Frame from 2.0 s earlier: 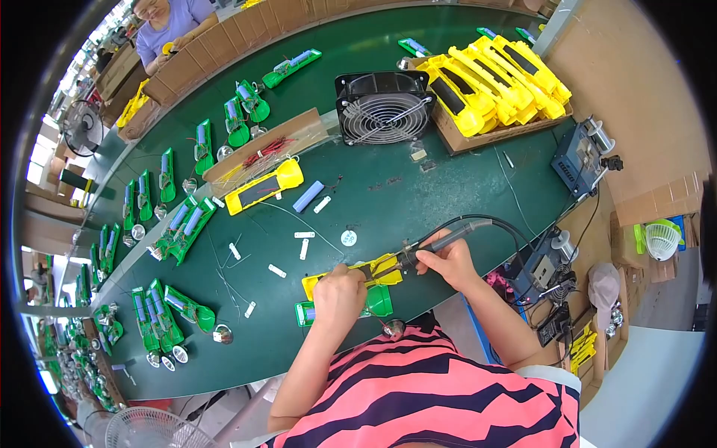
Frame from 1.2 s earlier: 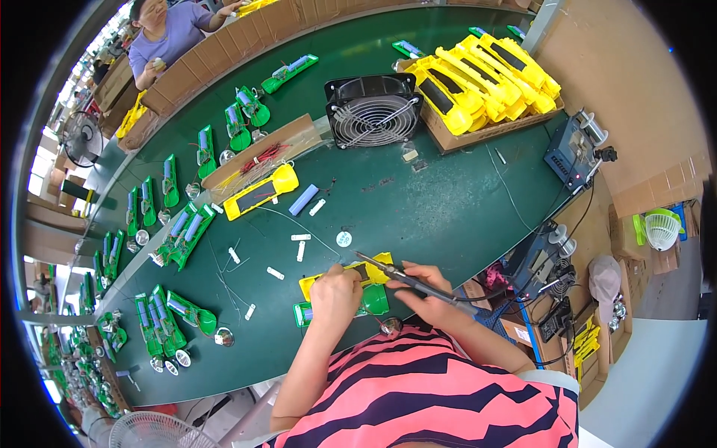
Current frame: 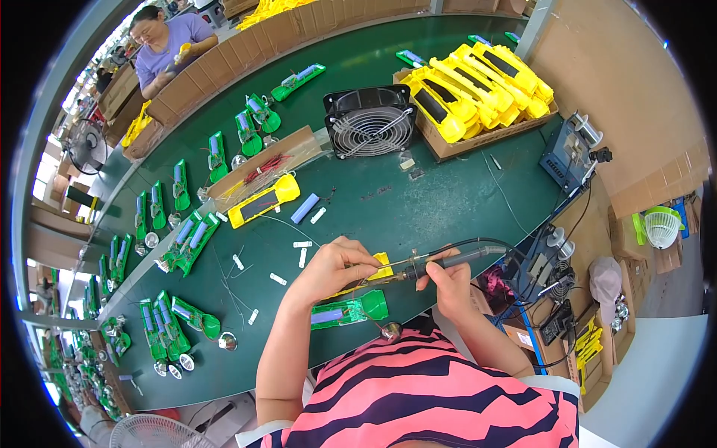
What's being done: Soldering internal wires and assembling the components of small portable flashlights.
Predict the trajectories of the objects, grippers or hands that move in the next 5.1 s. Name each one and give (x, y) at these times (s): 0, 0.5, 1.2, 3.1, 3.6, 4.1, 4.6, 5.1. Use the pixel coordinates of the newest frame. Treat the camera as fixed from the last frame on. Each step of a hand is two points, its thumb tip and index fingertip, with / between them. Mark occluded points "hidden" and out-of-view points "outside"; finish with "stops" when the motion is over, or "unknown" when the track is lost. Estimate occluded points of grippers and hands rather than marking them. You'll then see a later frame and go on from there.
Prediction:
soldering iron: (435, 264) (434, 265) (407, 266) (412, 290) (402, 276) (428, 308) stops
yellow flashlight shell with solar panel: (361, 277) (366, 276) (349, 281) (349, 280) (342, 270) (327, 277) stops
green flashlight shell with battery: (347, 311) (347, 311) (347, 311) (347, 311) (350, 295) stops
left hand: (372, 273)/(376, 266) (372, 276)/(374, 268) (360, 294)/(356, 289) (350, 289)/(351, 285) (343, 311)/(346, 302) (354, 302)/(353, 299) (352, 306)/(350, 304) (350, 306)/(347, 305)
right hand: (426, 264)/(429, 261) (425, 264)/(429, 259) (394, 280)/(387, 252) (396, 300)/(402, 278) (386, 304)/(390, 264) (417, 311)/(425, 301) stops

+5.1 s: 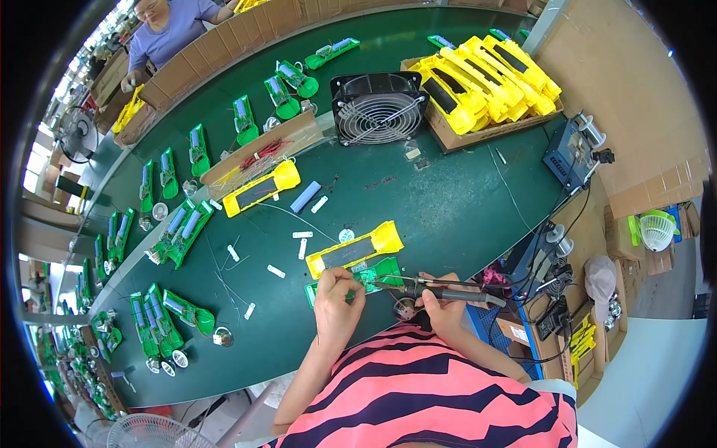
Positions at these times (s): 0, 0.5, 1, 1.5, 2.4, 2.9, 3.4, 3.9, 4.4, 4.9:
soldering iron: (435, 292) (439, 290) (440, 295) (439, 293) (433, 294) (425, 295) (428, 291) (441, 287) (461, 276) (477, 238)
yellow flashlight shell with solar panel: (353, 250) (353, 250) (353, 250) (353, 250) (353, 250) (353, 250) (353, 250) (353, 250) (335, 261) (325, 267)
green flashlight shell with battery: (357, 281) (356, 281) (357, 282) (351, 285) (350, 282) (346, 282) (342, 282) (341, 281) (337, 286) (351, 274)
left hand: (357, 291)/(355, 289) (356, 291)/(354, 289) (356, 290)/(352, 285) (316, 326)/(309, 318) (351, 295)/(347, 295) (347, 295)/(338, 294) (342, 295)/(334, 292) (340, 293)/(332, 293) (298, 263)/(299, 247) (321, 303)/(294, 291)
right hand: (421, 293)/(430, 284) (429, 291)/(439, 281) (427, 295)/(437, 287) (426, 294)/(434, 285) (421, 292)/(428, 284) (411, 295)/(417, 285) (415, 291)/(424, 285) (424, 286)/(432, 280) (447, 270)/(453, 263) (468, 235)/(474, 230)

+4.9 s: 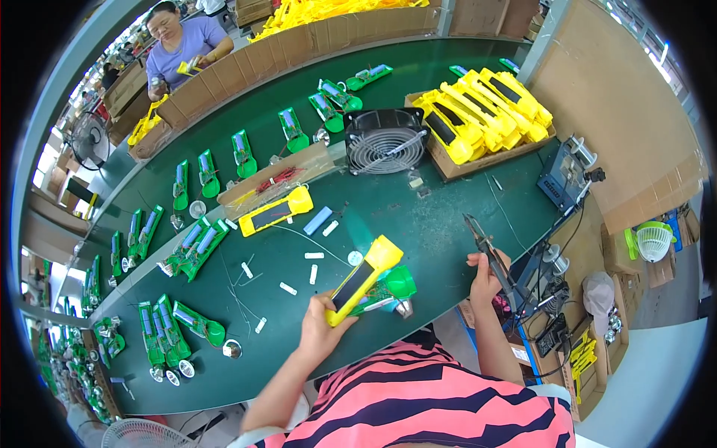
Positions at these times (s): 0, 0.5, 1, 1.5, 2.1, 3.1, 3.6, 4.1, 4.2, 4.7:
soldering iron: (492, 258) (488, 276) (489, 275) (488, 271) (505, 265) (505, 267) (510, 261) (532, 271) (528, 261) (532, 138)
yellow flashlight shell with solar panel: (361, 280) (309, 75) (317, 87) stops
green flashlight shell with battery: (379, 291) (325, 78) (328, 88) stops
green flashlight shell with battery: (326, 112) (326, 112) (342, 120) (258, 158) (148, 220) hidden hidden hidden hidden hidden
green flashlight shell with battery: (243, 153) (243, 153) (243, 153) (255, 129) (153, 196) hidden hidden hidden hidden hidden
green flashlight shell with battery: (208, 174) (208, 174) (208, 174) (208, 174) (208, 174) (229, 172) (152, 206) (144, 217) (125, 248) (133, 331)
green flashlight shell with battery: (150, 227) (150, 227) (150, 227) (150, 227) (150, 227) (150, 227) (150, 227) (141, 230) (121, 257) (142, 338)
left hand: (351, 318)/(327, 306) (314, 96)/(291, 95) (348, 121)/(318, 104) (271, 146)/(251, 136) (163, 228)/(141, 208) (244, 164)/(219, 171) (174, 217)/(161, 212) (153, 245)/(141, 237) (130, 277)/(120, 270) (142, 339)/(125, 329)
right hand: (483, 256)/(488, 250) (480, 274)/(489, 269) (480, 278)/(490, 272) (481, 273)/(490, 267) (498, 260)/(502, 253) (499, 266)/(505, 260) (505, 260)/(511, 254) (516, 256)/(523, 251) (515, 250)/(522, 243) (524, 135)/(532, 125)

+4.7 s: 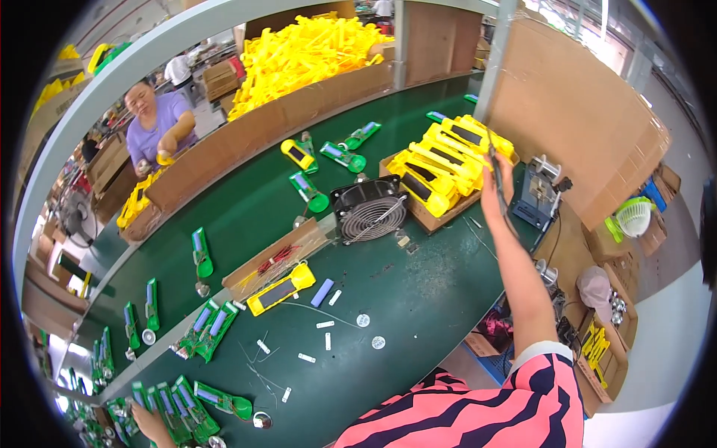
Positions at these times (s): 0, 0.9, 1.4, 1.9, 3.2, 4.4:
soldering iron: (496, 170) (423, 334) (408, 334) (408, 334) (405, 334) (417, 334)
yellow flashlight shell with solar panel: hidden (381, 339) (365, 341) (365, 342) (361, 359) (370, 355)
green flashlight shell with battery: hidden (320, 398) (350, 390) (352, 394) (369, 380) (369, 380)
left hand: (152, 408)/(133, 399) (336, 395)/(333, 367) (319, 388)/(309, 394) (381, 367)/(377, 360) (339, 370)/(339, 367) (337, 368)/(338, 368)
right hand: (488, 169)/(495, 158) (422, 342)/(419, 334) (404, 339)/(401, 326) (402, 340)/(401, 324) (386, 349)/(384, 340) (409, 358)/(402, 335)

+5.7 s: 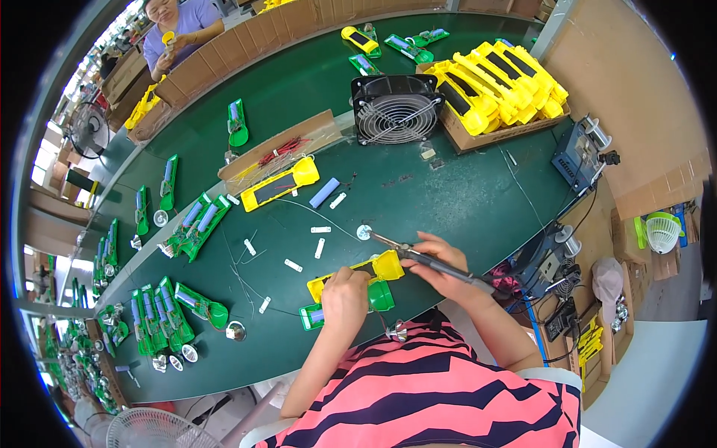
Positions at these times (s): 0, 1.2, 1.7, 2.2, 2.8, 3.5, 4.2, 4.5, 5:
soldering iron: (426, 260) (430, 247) (403, 279) (412, 268) (437, 290) stops
yellow flashlight shell with solar panel: (358, 274) (361, 273) (359, 272) (362, 263) (364, 255) stops
green flashlight shell with battery: (361, 304) (361, 304) (361, 304) (367, 290) (365, 284) stops
left hand: (362, 281)/(363, 278) (363, 278)/(362, 278) (362, 278)/(362, 278) (353, 293)/(347, 285) (362, 296)/(362, 292) (363, 295)/(361, 295) (363, 293)/(359, 289) (364, 295)/(352, 296) (355, 309)/(362, 295)
right hand: (411, 271)/(410, 256) (422, 257)/(419, 248) (393, 311)/(395, 268) (399, 297)/(400, 258) (420, 295)/(428, 282) (421, 292)/(428, 280) (434, 289)/(441, 277) (432, 290)/(438, 278) (430, 289)/(433, 281)

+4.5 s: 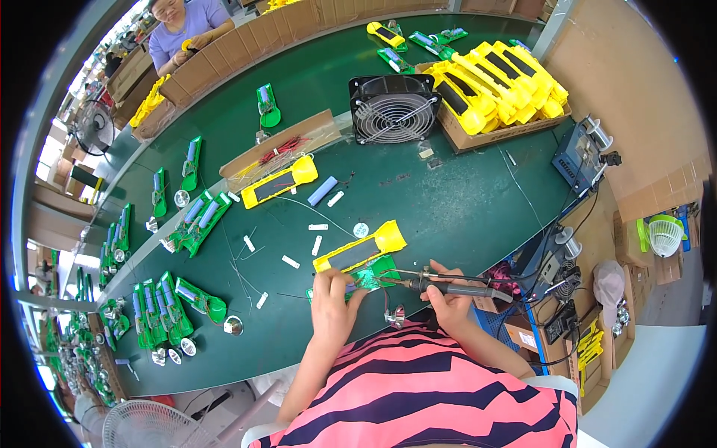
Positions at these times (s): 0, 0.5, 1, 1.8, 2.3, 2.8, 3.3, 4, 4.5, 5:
soldering iron: (439, 287) (436, 287) (438, 285) (437, 282) (437, 282) (455, 274) (487, 264) (534, 246) (542, 95) (527, 113)
yellow flashlight shell with solar panel: (358, 250) (358, 250) (358, 250) (358, 250) (358, 250) (358, 250) (357, 248) (293, 204) (250, 120) (255, 122)
green flashlight shell with battery: (360, 279) (356, 281) (357, 281) (357, 281) (357, 281) (357, 281) (357, 278) (321, 209) (267, 118) (268, 122)
left hand: (358, 292)/(346, 293) (349, 306)/(355, 292) (360, 303)/(365, 290) (360, 300)/(364, 292) (361, 300)/(365, 292) (361, 300)/(366, 291) (316, 266)/(318, 252) (288, 251)/(254, 240) (270, 131)/(245, 130) (233, 144)/(220, 135)
right hand: (426, 289)/(432, 277) (424, 288)/(427, 280) (425, 286)/(429, 279) (424, 284)/(428, 273) (425, 285)/(428, 276) (446, 274)/(449, 265) (480, 261)/(484, 255) (529, 241)/(529, 236) (529, 97)/(538, 81) (517, 109)/(519, 93)

